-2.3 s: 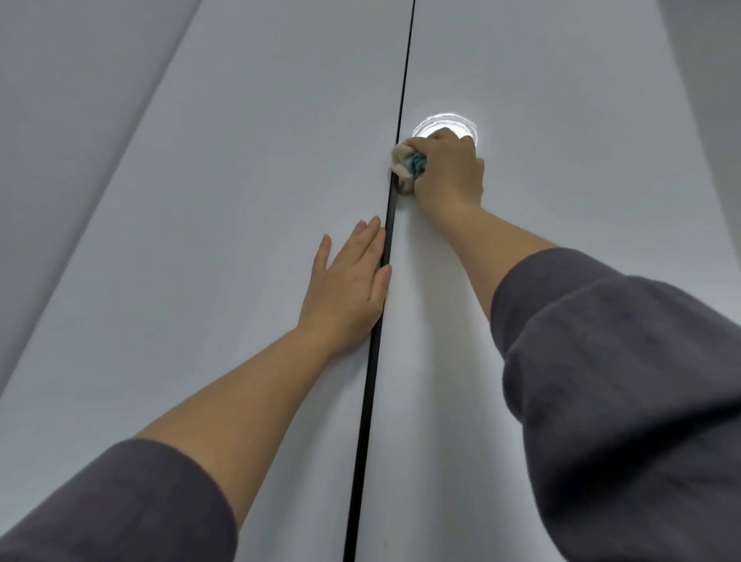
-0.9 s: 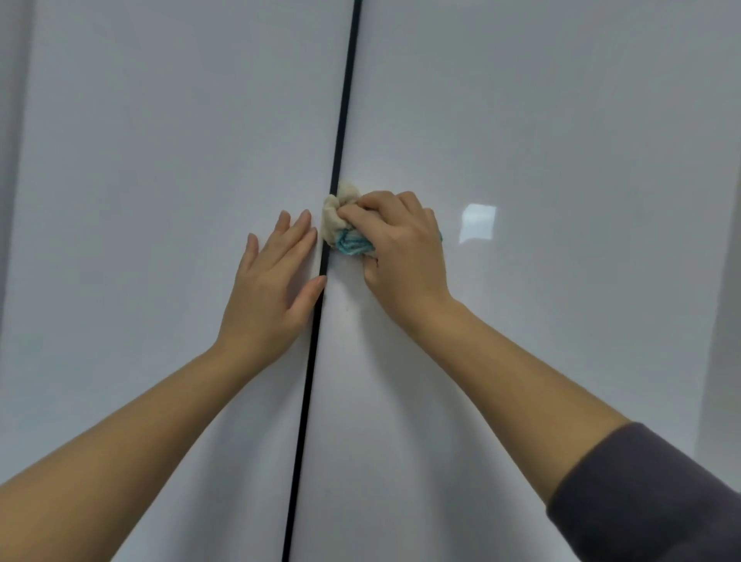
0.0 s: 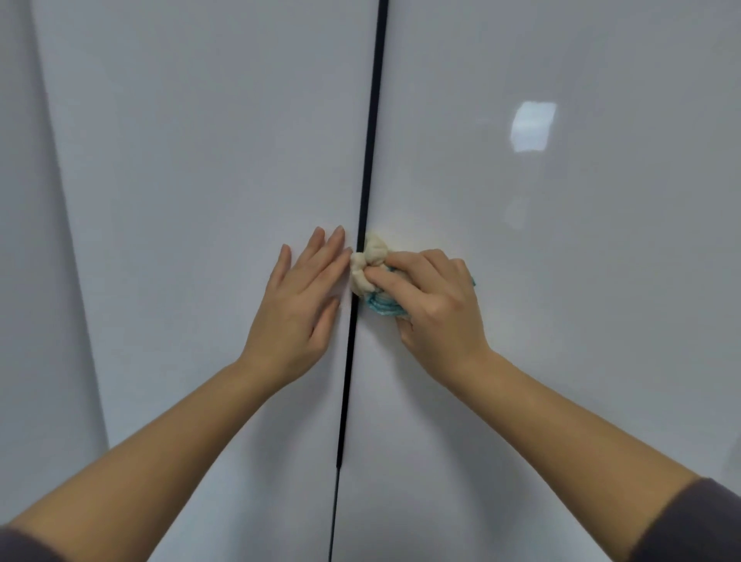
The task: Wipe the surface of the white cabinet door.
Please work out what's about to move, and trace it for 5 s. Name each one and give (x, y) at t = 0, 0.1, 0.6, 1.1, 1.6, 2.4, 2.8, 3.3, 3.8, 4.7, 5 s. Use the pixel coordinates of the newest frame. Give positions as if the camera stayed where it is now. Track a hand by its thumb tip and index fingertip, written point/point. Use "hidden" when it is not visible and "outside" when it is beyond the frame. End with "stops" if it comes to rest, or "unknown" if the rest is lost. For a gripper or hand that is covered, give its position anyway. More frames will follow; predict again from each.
cream cloth with teal trim: (380, 276) (375, 309) (451, 150) (433, 340) (437, 51) (509, 337) (648, 80) outside (691, 255) (449, 236) (378, 320)
left hand: (333, 292)/(345, 246) (331, 304)/(343, 257) (365, 253)/(363, 187) (340, 259)/(364, 185) (335, 265)/(363, 186) (403, 230)/(413, 163) (494, 192)/(493, 119) (498, 194)/(495, 118) (496, 195)/(494, 119) (375, 327)/(382, 306) (329, 346)/(331, 335)
right hand: (395, 282)/(374, 272) (391, 314)/(371, 312) (486, 154)/(456, 135) (459, 306)/(439, 312) (451, 84)/(431, 62) (535, 319)/(511, 321) (674, 91)/(672, 50) outside (717, 267)/(700, 240) (489, 266)/(457, 237) (404, 325)/(379, 314)

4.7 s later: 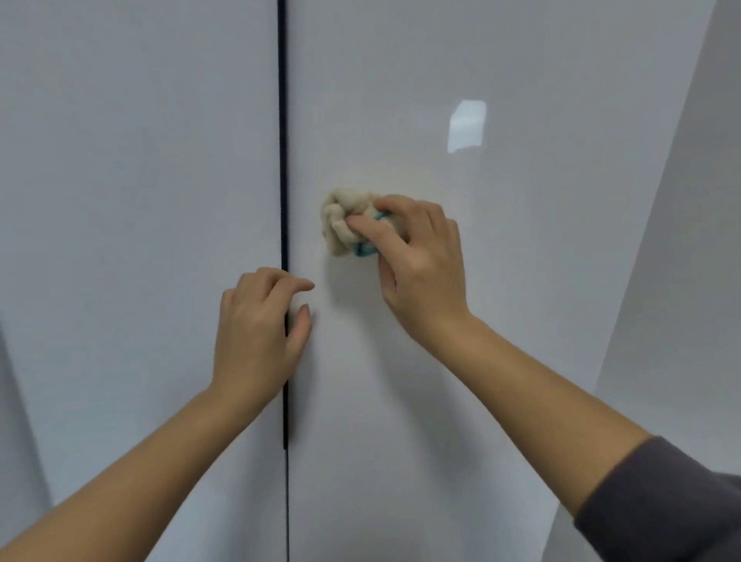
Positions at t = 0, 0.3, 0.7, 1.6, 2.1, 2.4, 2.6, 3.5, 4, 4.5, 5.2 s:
cream cloth with teal trim: (357, 222) (306, 303) (326, 432) outside outside outside (318, 506) (332, 250) (366, 332) outside outside
left hand: (302, 309)/(308, 290) (262, 331)/(263, 321) (254, 430)/(259, 426) outside outside (302, 558)/(299, 560) (304, 506)/(302, 509) (304, 236)/(301, 253) (330, 317)/(339, 320) outside outside
right hand: (392, 246)/(363, 223) (330, 305)/(307, 297) (339, 440)/(325, 413) outside outside (318, 561)/(323, 560) (323, 506)/(327, 503) (332, 243)/(337, 247) (380, 311)/(377, 311) outside outside

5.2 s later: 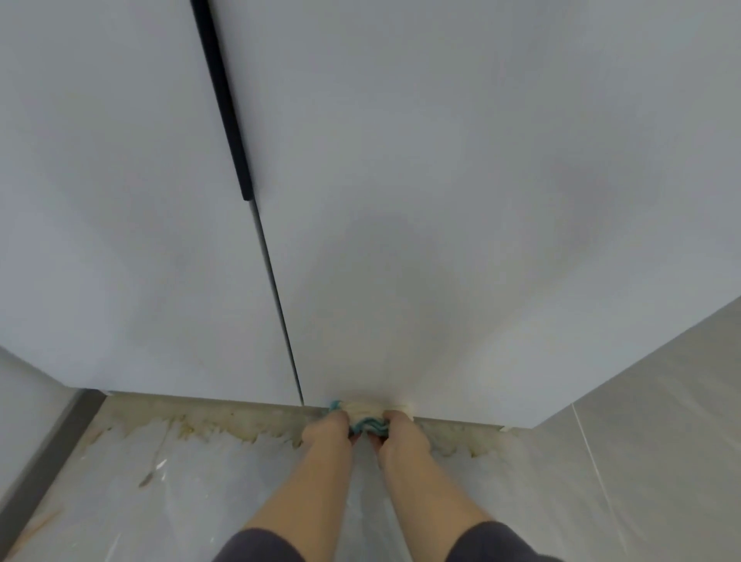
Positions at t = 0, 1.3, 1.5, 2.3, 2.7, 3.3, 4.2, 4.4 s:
cream cloth with teal trim: (368, 418) hidden (529, 46) (432, 367) (419, 410) (595, 150) (487, 448) (470, 436)

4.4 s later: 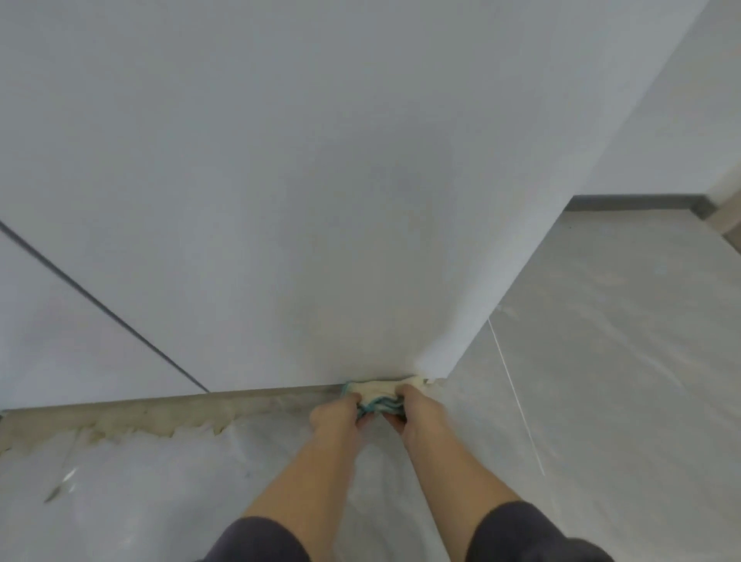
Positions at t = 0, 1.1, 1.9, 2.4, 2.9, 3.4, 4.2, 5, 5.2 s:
cream cloth with teal trim: (383, 395) outside (422, 390) (422, 342) hidden hidden hidden hidden hidden
left hand: (365, 403)/(357, 407) outside (405, 393)/(401, 391) (402, 346)/(400, 349) unknown
right hand: (393, 395)/(397, 398) outside (435, 385)/(437, 393) (443, 330)/(449, 343) unknown

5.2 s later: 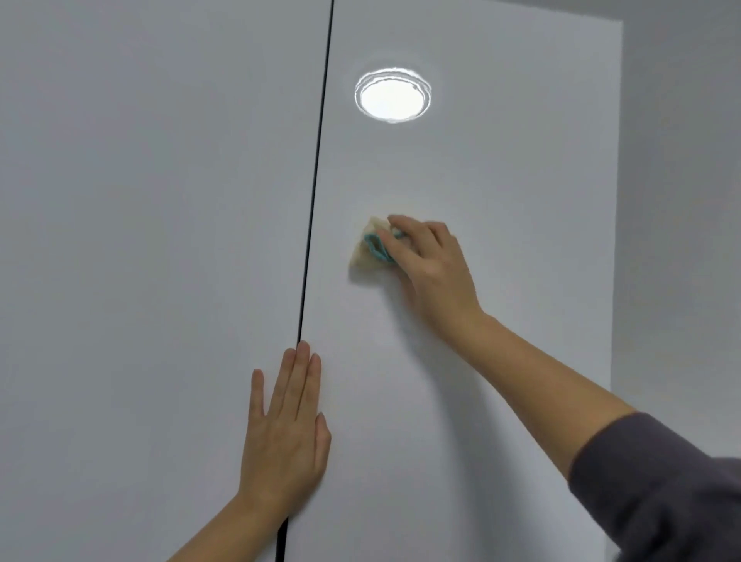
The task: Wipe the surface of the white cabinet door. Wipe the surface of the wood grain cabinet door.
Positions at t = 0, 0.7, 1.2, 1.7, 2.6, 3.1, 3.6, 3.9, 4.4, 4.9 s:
cream cloth with teal trim: (377, 246) (363, 149) (366, 246) (440, 283) (538, 398) (595, 204) (612, 176) (593, 127) (597, 56) (557, 98)
left hand: (314, 413)/(308, 356) (298, 279)/(287, 229) (299, 280)/(298, 229) (319, 261)/(309, 225) (475, 249)/(480, 202) (528, 221)/(528, 182) (623, 159)/(632, 108) (611, 116)/(628, 60) (604, 107)/(634, 50) (604, 115)/(624, 77)
right hand: (410, 261)/(386, 234) (378, 164)/(360, 144) (387, 233)/(365, 234) (464, 276)/(442, 257) (552, 388)/(536, 377) (609, 223)/(591, 202) (613, 173)/(607, 171) (593, 134)/(591, 118) (584, 86)/(593, 52) (548, 124)/(549, 101)

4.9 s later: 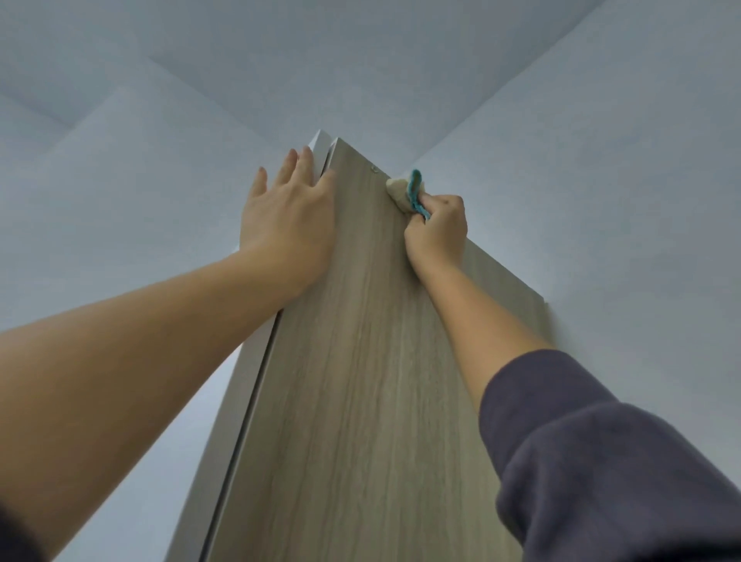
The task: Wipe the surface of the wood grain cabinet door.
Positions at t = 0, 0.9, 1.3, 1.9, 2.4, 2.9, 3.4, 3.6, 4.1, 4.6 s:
cream cloth with teal trim: (408, 195) (533, 284) (542, 303) (399, 182) (329, 179) (453, 251) (528, 308) (552, 341) (516, 327) (328, 257)
left hand: (307, 210)/(329, 157) (311, 216)/(331, 195) (304, 214)/(329, 188) (309, 196)/(314, 150) (296, 195)/(313, 174) (292, 210)/(294, 218) (302, 199)/(289, 215) (305, 201)/(290, 218) (302, 203)/(298, 219) (279, 244)/(290, 208)
right hand: (425, 219)/(412, 201) (543, 306)/(542, 299) (546, 318)/(552, 314) (419, 203)/(414, 181) (344, 199)/(334, 161) (456, 267)/(451, 245) (532, 328)/(527, 315) (553, 363)/(562, 359) (521, 350)/(515, 333) (344, 289)/(338, 247)

